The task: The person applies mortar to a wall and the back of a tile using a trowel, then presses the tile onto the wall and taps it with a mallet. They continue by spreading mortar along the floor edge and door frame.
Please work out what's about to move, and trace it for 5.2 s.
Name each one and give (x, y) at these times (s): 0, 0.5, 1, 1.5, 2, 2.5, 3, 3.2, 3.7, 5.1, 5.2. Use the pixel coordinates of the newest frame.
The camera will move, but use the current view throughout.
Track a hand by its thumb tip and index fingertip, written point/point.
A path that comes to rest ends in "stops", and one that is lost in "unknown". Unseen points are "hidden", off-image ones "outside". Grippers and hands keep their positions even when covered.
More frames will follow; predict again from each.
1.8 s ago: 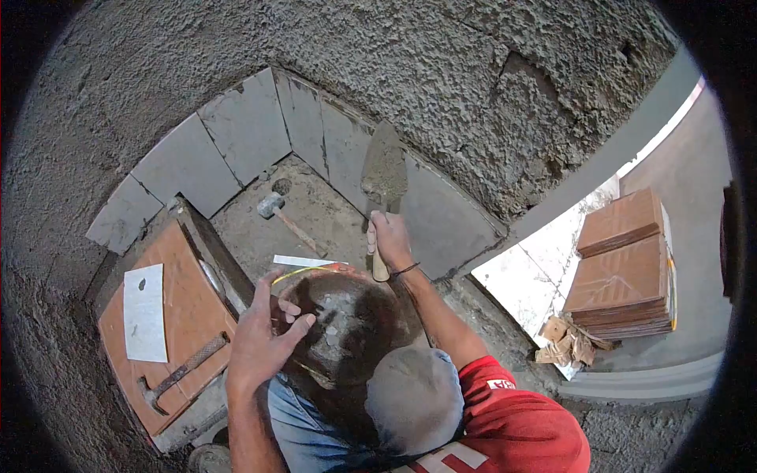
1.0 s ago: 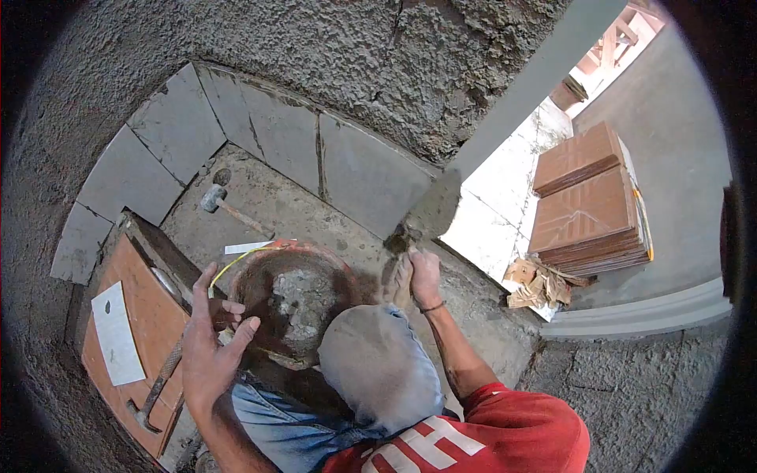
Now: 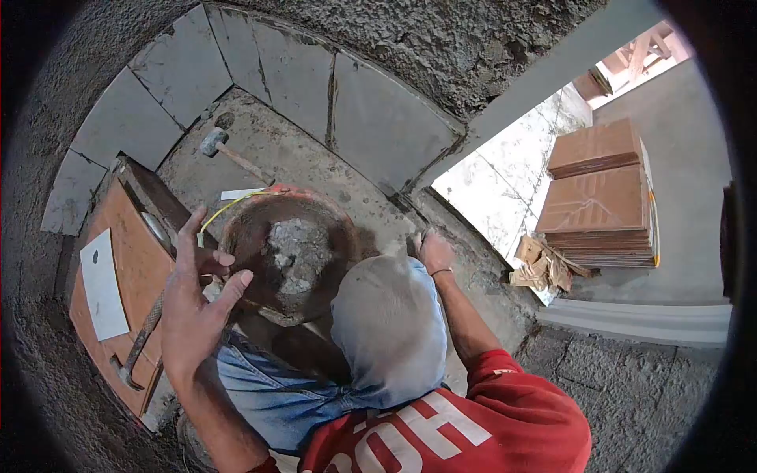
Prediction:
pointed steel trowel with wooden handle: (419, 225) (414, 224) (432, 239) (425, 242) (446, 210) (438, 213) (434, 202) (449, 218) (441, 224) (406, 191) (394, 207)
left hand: (247, 272)/(204, 208) (257, 261)/(212, 198) (265, 261)/(224, 202) (284, 283)/(252, 221) (258, 255)/(236, 191) (271, 277)/(245, 221) (259, 276)/(233, 225) (262, 272)/(234, 220) (260, 277)/(232, 224) (264, 269)/(235, 219) (265, 266)/(237, 215)
right hand: (419, 232)/(430, 237) (416, 239)/(428, 245) (427, 261)/(437, 270) (414, 263)/(419, 275) (421, 228)/(419, 238) (438, 238)/(424, 267) (437, 218)/(435, 255) (455, 241)/(456, 276) (441, 236)/(443, 270) (407, 206)/(393, 232) (403, 223)/(389, 246)

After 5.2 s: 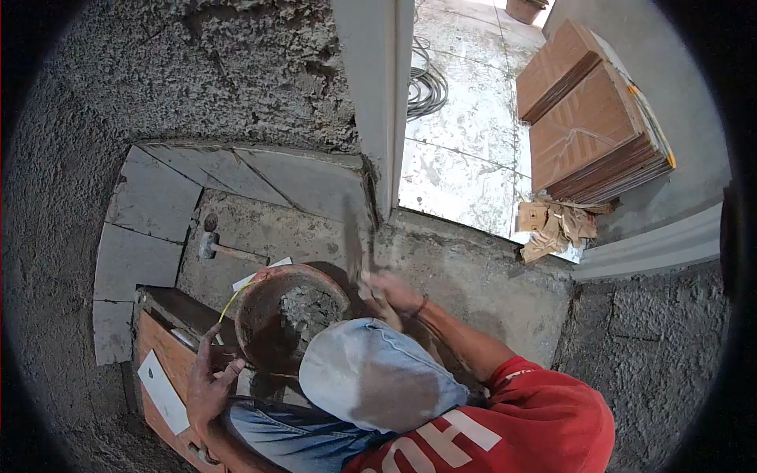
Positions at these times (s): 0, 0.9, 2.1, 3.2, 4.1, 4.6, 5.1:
pointed steel trowel with wooden handle: (354, 258) hidden (314, 322) (320, 311) hidden hidden (318, 322)
left hand: (245, 361)/(217, 327) (240, 309)/(235, 298) (232, 314)/(217, 299) (225, 301)/(218, 293) unknown
right hand: (367, 270)/(366, 294) (430, 324)/(425, 309) (340, 314)/(334, 298) (353, 312)/(352, 295) (335, 321)/(324, 305) (332, 322)/(322, 309) (347, 317)/(349, 293)

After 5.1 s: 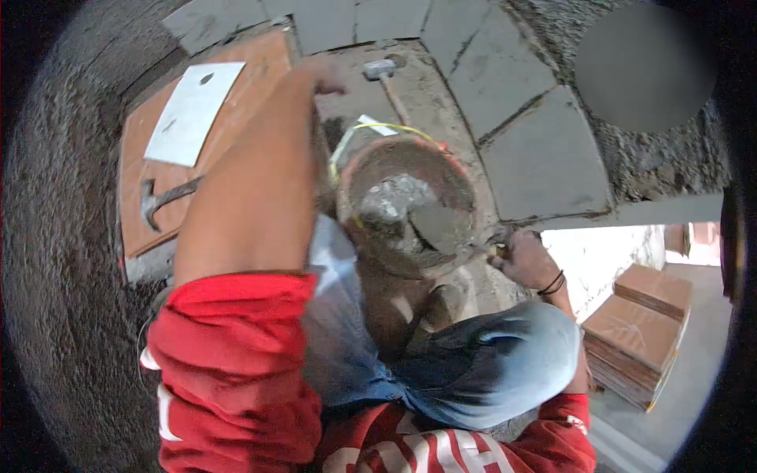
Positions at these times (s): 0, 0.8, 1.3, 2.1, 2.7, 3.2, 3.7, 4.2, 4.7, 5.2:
pointed steel trowel with wooden handle: (455, 234) (530, 259) (538, 235) (541, 236) (532, 240) (462, 266) (502, 283) (506, 270) (510, 257) (487, 267)
left hand: (346, 86)/(332, 75) (389, 104)/(397, 86) (373, 112)/(380, 96) (375, 114)/(381, 100) (379, 118)/(381, 102) (384, 138)/(379, 126) (384, 146)/(382, 128) (381, 149)/(382, 130) (384, 132)/(384, 123) (387, 125)/(381, 122)
right hand: (492, 261)/(505, 247) (509, 282)/(509, 279) (520, 259)/(525, 260) (525, 263)/(534, 261) (518, 273)/(524, 271) (483, 318)/(486, 297) (500, 314)/(500, 295) (522, 300)/(522, 282) (548, 272)/(538, 256) (498, 299)/(505, 293)

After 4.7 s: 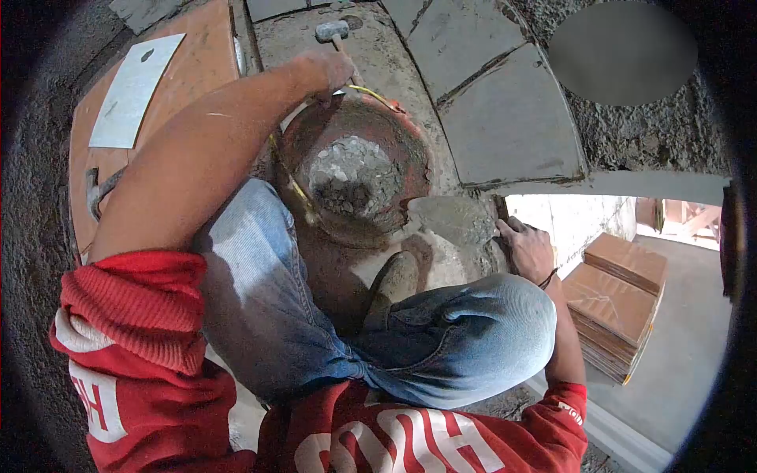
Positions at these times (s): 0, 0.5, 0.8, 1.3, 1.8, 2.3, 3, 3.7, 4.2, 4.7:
pointed steel trowel with wooden handle: (471, 222) (446, 233) (486, 258) (498, 243) (499, 257) (520, 217) (491, 243) (506, 218) (506, 229) (497, 237)
orange mortar bucket with yellow handle: (352, 169) (357, 170) (361, 171) (369, 168) (364, 168) (362, 165) (365, 167) (381, 160) stops
left hand: (329, 91)/(329, 82) (333, 84)/(327, 81) (322, 98)/(334, 77) (319, 104)/(323, 76) (310, 94)/(314, 75) (301, 86)/(311, 77) (315, 97)/(316, 86) (363, 86)/(343, 85) (365, 88)/(341, 86) (362, 89)/(335, 86)
right hand: (514, 239)/(502, 222) (460, 268)/(468, 261) (464, 286)/(467, 289) (479, 263)/(475, 261) (489, 269)/(478, 267) (506, 206)/(504, 209) (480, 271)/(474, 259) (486, 236)/(482, 238) (495, 252)/(488, 250) (484, 260)/(481, 259)

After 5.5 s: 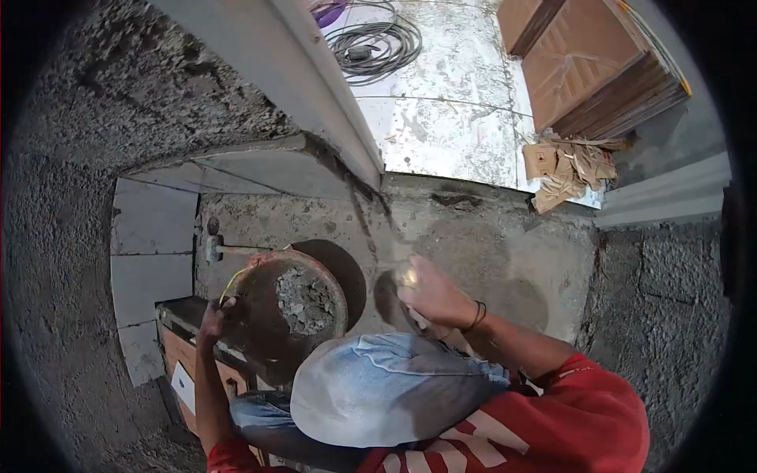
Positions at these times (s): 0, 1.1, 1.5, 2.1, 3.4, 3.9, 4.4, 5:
pointed steel trowel with wooden handle: (371, 245) (360, 208) (360, 220) (361, 216) (357, 292) (409, 265) (393, 270) (370, 277)
left hand: (234, 298)/(235, 309) (234, 297)/(233, 307) (234, 295)/(233, 306) (234, 297)/(233, 306) (231, 298)/(232, 299) (235, 296)/(228, 297) (236, 291)/(233, 300) (235, 281)/(230, 292)
right hand: (398, 290)/(403, 264) (384, 243)/(386, 222) (389, 250)/(390, 233) (387, 240)/(389, 224) (397, 296)/(392, 281) (456, 281)/(445, 268) (439, 266)/(434, 267) (386, 276)/(403, 279)

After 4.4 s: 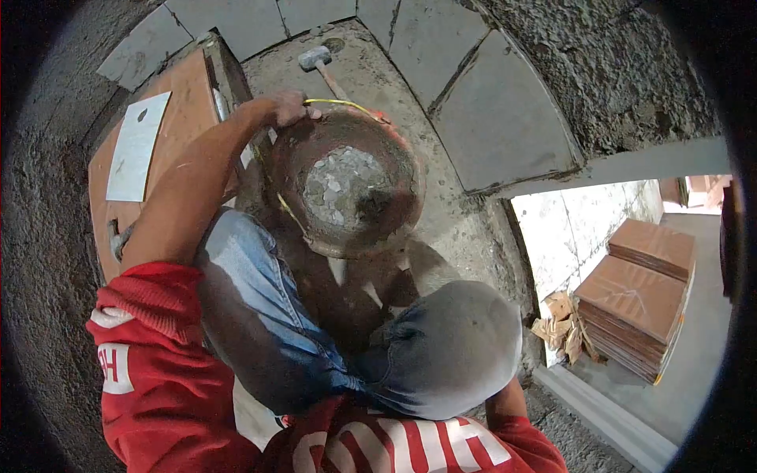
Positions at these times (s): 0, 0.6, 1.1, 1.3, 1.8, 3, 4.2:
pointed steel trowel with wooden handle: (449, 261) (448, 251) (466, 250) (494, 231) (495, 200) (491, 211) (504, 195)
left hand: (322, 114)/(299, 114) (347, 110)/(319, 109) (313, 117)/(299, 113) (317, 116)/(301, 110) (315, 118)/(303, 120) (326, 119)/(301, 125) (326, 117)/(307, 125)
right hand: (479, 296)/(470, 291) (468, 267)/(463, 280) (448, 281)/(457, 272) (483, 248)/(491, 249) (487, 219)/(494, 219) (485, 236)/(495, 235) (498, 215)/(506, 216)

